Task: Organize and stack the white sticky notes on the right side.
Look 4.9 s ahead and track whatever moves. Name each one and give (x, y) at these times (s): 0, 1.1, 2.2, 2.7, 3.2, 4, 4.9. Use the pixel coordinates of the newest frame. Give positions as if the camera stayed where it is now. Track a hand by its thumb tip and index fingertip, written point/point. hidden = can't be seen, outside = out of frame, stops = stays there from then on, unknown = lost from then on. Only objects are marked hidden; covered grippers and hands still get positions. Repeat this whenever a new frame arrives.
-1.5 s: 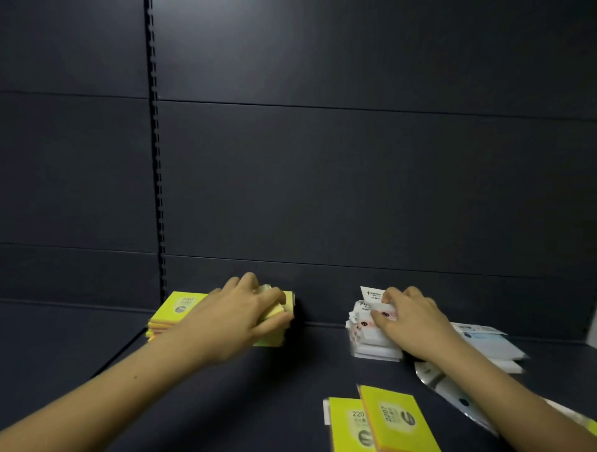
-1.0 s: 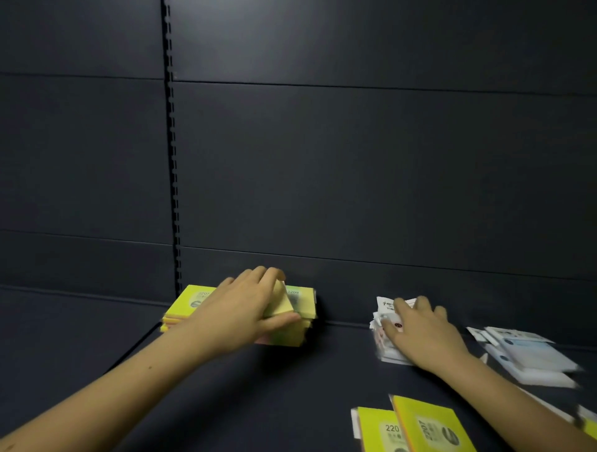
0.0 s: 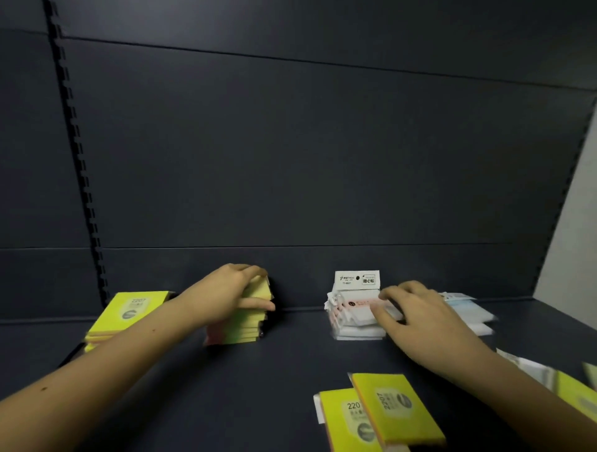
pink-green-yellow sticky note pad: (256, 287) (242, 287) stops
white sticky note pack with blue stripe: (449, 362) (449, 362) (429, 356) (489, 278) (444, 288) (439, 294) (452, 299)
yellow sticky note pad: (396, 406) (408, 403) (409, 357) (440, 304) (404, 304) (402, 299) (412, 331)
yellow sticky note pad: (578, 396) (578, 396) (578, 396) (578, 396) (578, 396) (578, 396) outside
left hand: (275, 309)/(267, 273) (445, 390)/(370, 358) (458, 371)/(408, 354) (482, 328)/(434, 309) (441, 318)/(394, 299) (443, 312)/(396, 284) (461, 349)/(410, 314)
right hand: (372, 301)/(375, 293) (512, 334)/(502, 331) (442, 375)/(416, 362) (505, 281)/(488, 281) (453, 291)/(447, 284) (454, 287)/(444, 281) outside/(564, 396)

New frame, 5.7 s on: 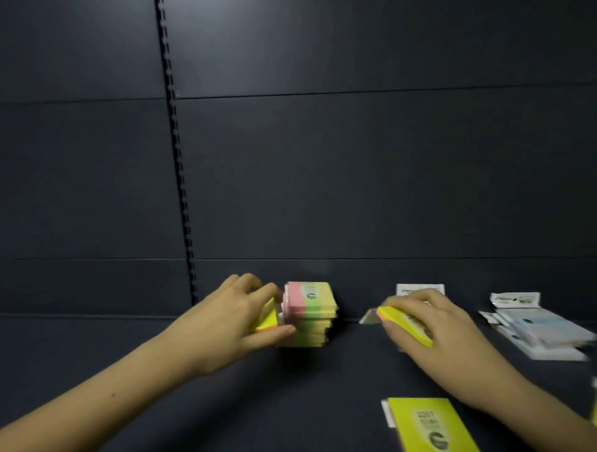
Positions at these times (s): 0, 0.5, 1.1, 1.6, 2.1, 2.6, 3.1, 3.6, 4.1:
yellow sticky note pad: (265, 316) (233, 315) (226, 310) (231, 313) (213, 305) hidden hidden hidden hidden
yellow sticky note pad: (405, 324) (312, 309) (276, 293) (269, 290) (231, 280) (212, 289) (214, 295) (218, 297) (218, 297)
left hand: (295, 334)/(287, 305) (256, 328)/(254, 301) (240, 325)/(248, 295) (243, 328)/(248, 293) (205, 320)/(214, 267) (160, 325)/(171, 271) (155, 323)/(180, 273) (184, 315)/(206, 286) (361, 376)/(351, 337)
right hand: (381, 322)/(376, 314) (290, 308)/(293, 300) (250, 290)/(260, 281) (242, 286)/(254, 276) (209, 276)/(231, 273) (192, 289)/(218, 274) (190, 285)/(223, 281) (218, 309)/(248, 310) (367, 367)/(379, 353)

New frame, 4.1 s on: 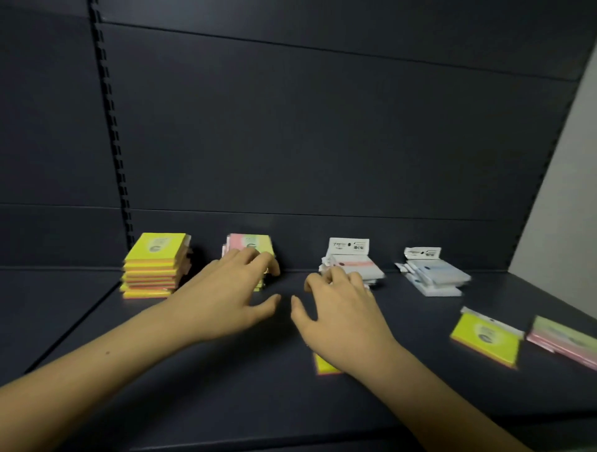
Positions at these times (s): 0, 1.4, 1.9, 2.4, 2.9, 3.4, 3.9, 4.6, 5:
yellow sticky note pad: (326, 364) hidden (372, 317) (318, 315) (154, 272) (114, 279) (133, 216) (169, 243) (131, 230)
yellow sticky note pad: (487, 336) (484, 327) (494, 327) (437, 321) (297, 281) (268, 304) (218, 262) (234, 254) (190, 223)
left hand: (284, 297)/(281, 273) (400, 337)/(378, 317) (409, 318)/(383, 288) (352, 326)/(332, 274) (192, 299)/(175, 222) (165, 327)/(138, 224) (170, 245)/(163, 200) (202, 240)/(192, 224) (115, 183)/(114, 191)
right hand: (291, 295)/(304, 286) (467, 326)/(453, 300) (484, 332)/(459, 303) (411, 333)/(417, 292) (262, 314)/(283, 259) (233, 357)/(249, 272) (164, 300)/(203, 228) (189, 279)/(215, 220) (147, 246)/(167, 193)

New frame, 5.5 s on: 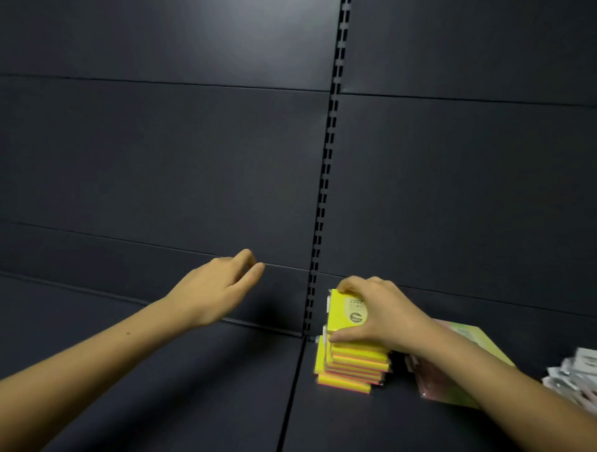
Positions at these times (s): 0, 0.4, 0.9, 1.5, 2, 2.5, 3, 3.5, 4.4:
pink-green-yellow sticky note pad: outside outside outside outside outside outside outside (514, 339) (454, 332)
left hand: (262, 264)/(249, 281) (259, 289)/(244, 297) (371, 358)/(347, 350) outside/(590, 418) outside outside outside/(586, 438) (520, 409)/(471, 393) (407, 347)/(384, 332)
right hand: (325, 339)/(332, 288) (325, 335)/(334, 294) (431, 399)/(416, 351) outside outside outside outside (527, 346)/(517, 322) (443, 323)/(451, 310)

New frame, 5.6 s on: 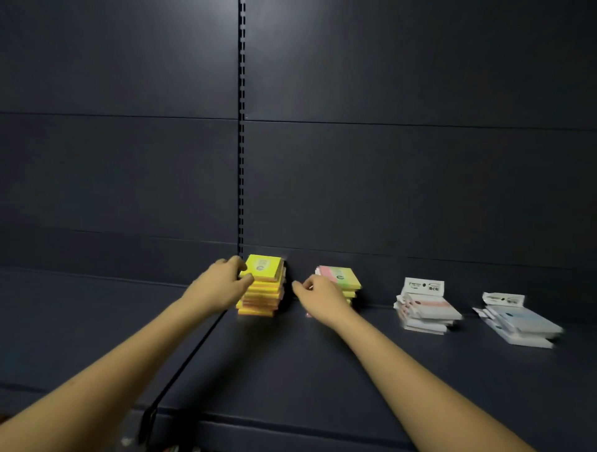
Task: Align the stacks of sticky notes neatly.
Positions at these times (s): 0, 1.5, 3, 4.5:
stack of yellow sticky note pads: (262, 286) (258, 284) (249, 296) (256, 291)
left hand: (248, 275)/(244, 271) (256, 283)/(254, 269) (252, 311)/(259, 270) (241, 304)/(252, 279)
right hand: (292, 281)/(300, 298) (260, 295)/(264, 281) (236, 323)/(244, 271) (262, 313)/(262, 284)

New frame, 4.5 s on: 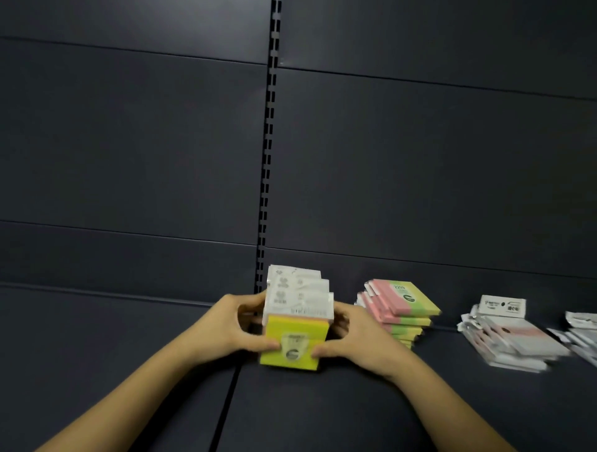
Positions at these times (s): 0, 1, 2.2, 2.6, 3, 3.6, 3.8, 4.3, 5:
stack of yellow sticky note pads: (297, 322) (294, 322) (290, 310) (291, 309) (297, 311) stops
stack of pink-green-yellow sticky note pads: (397, 313) (397, 313) (397, 313) (397, 313) (397, 313) (399, 317) (399, 320) (394, 316) (411, 333)
left hand: (281, 345)/(292, 305) (275, 336)/(286, 318) (275, 273)/(278, 316) (270, 270)/(271, 319) (356, 248)/(359, 267) (381, 287)/(391, 316) (384, 296)/(391, 320) (372, 285)/(383, 312) (399, 342)/(390, 321)
right hand: (310, 355)/(302, 309) (310, 346)/(304, 314) (306, 276)/(309, 311) (310, 268)/(316, 305) (450, 266)/(457, 290) (412, 303)/(401, 322) (413, 292)/(395, 317) (407, 295)/(398, 324) (441, 357)/(413, 323)

